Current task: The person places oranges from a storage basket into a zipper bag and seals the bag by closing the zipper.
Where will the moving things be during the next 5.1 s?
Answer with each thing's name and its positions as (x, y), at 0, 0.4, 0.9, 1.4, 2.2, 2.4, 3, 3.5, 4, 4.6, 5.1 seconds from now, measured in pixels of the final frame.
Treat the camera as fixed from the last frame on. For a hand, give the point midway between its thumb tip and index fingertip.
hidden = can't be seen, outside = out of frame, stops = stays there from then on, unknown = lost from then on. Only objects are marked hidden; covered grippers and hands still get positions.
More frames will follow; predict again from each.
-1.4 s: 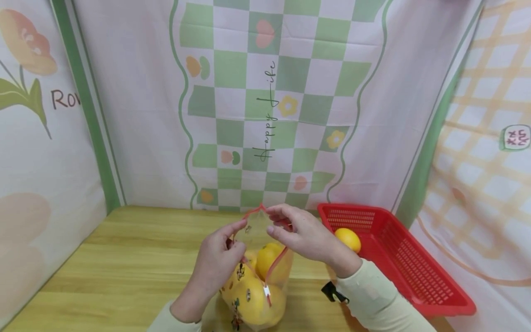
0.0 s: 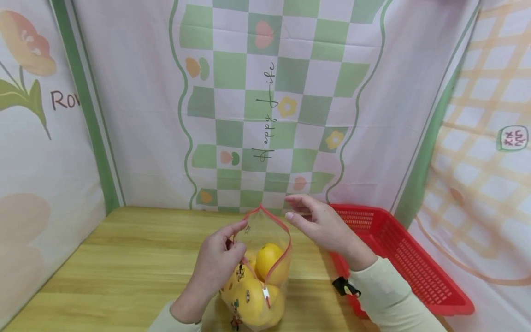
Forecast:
right hand: (297, 208) (311, 202) (327, 197) (337, 199) (346, 205) (348, 207) (352, 214) (351, 224) (350, 233) (349, 238) (354, 240)

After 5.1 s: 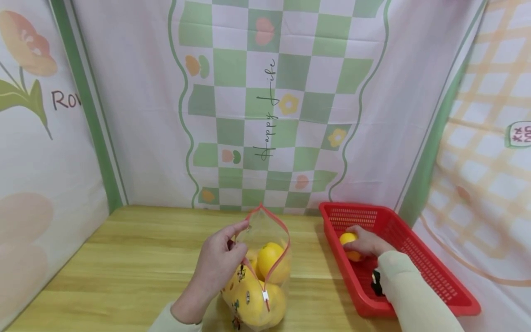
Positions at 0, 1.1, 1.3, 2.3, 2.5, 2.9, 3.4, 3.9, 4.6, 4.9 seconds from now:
orange: (352, 246) (345, 218) (341, 215) (319, 203) (316, 204) (308, 205) (295, 206) (273, 221) (269, 230) (269, 230)
right hand: (357, 239) (350, 210) (348, 207) (326, 196) (323, 196) (313, 197) (298, 201) (275, 215) (272, 226) (272, 225)

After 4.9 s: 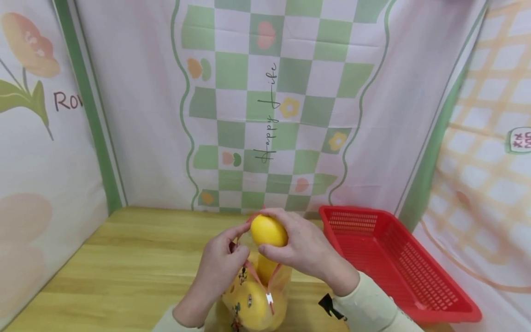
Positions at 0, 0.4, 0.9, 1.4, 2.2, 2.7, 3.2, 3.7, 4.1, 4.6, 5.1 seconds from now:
orange: (269, 233) (267, 234) (253, 261) (253, 261) (253, 261) (253, 261) (253, 261) (254, 262) (254, 263) stops
left hand: (259, 236) (258, 235) (258, 235) (256, 234) (259, 235) (258, 234) (258, 235) (261, 231) (260, 225) (248, 212) (258, 204)
right hand: (272, 228) (273, 228) (275, 225) (278, 224) (284, 281) (276, 307) (280, 303) (286, 302) (290, 300) (299, 297) (302, 297)

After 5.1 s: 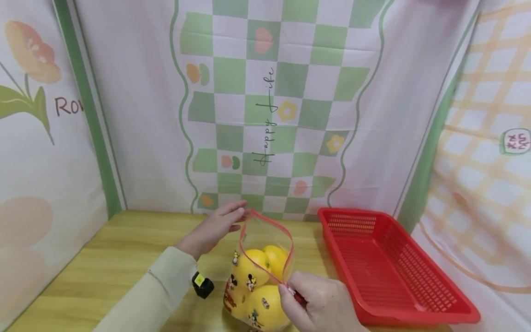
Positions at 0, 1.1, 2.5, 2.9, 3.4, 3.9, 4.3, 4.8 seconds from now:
clear cartoon-print zipper bag: (260, 276) (266, 275) (263, 267) (261, 267) (258, 267) (257, 266) stops
left hand: (256, 206) (263, 220) (239, 226) (230, 227) (228, 228) (226, 227) stops
right hand: (299, 298) (315, 287) (320, 237) (322, 232) (319, 233) stops

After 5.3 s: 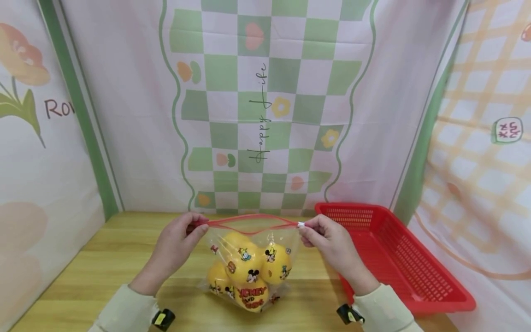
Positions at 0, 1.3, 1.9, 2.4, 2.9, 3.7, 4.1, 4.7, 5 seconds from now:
orange: (246, 261) (250, 275) hidden hidden hidden hidden hidden (252, 275) (251, 275)
clear cartoon-print zipper bag: (251, 264) (252, 270) (259, 272) (261, 271) (262, 271) (259, 271) (257, 270) stops
left hand: (219, 224) (292, 222) (309, 232) (310, 235) (310, 232) (305, 231) (301, 231) (297, 231) (295, 231)

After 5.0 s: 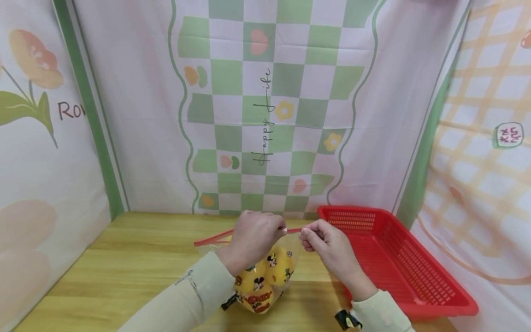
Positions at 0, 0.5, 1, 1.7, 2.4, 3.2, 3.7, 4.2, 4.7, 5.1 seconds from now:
left hand: (297, 232) (292, 232) (288, 233) (282, 233) (272, 236) (261, 237) (254, 237) (246, 237) (237, 237) (231, 238)

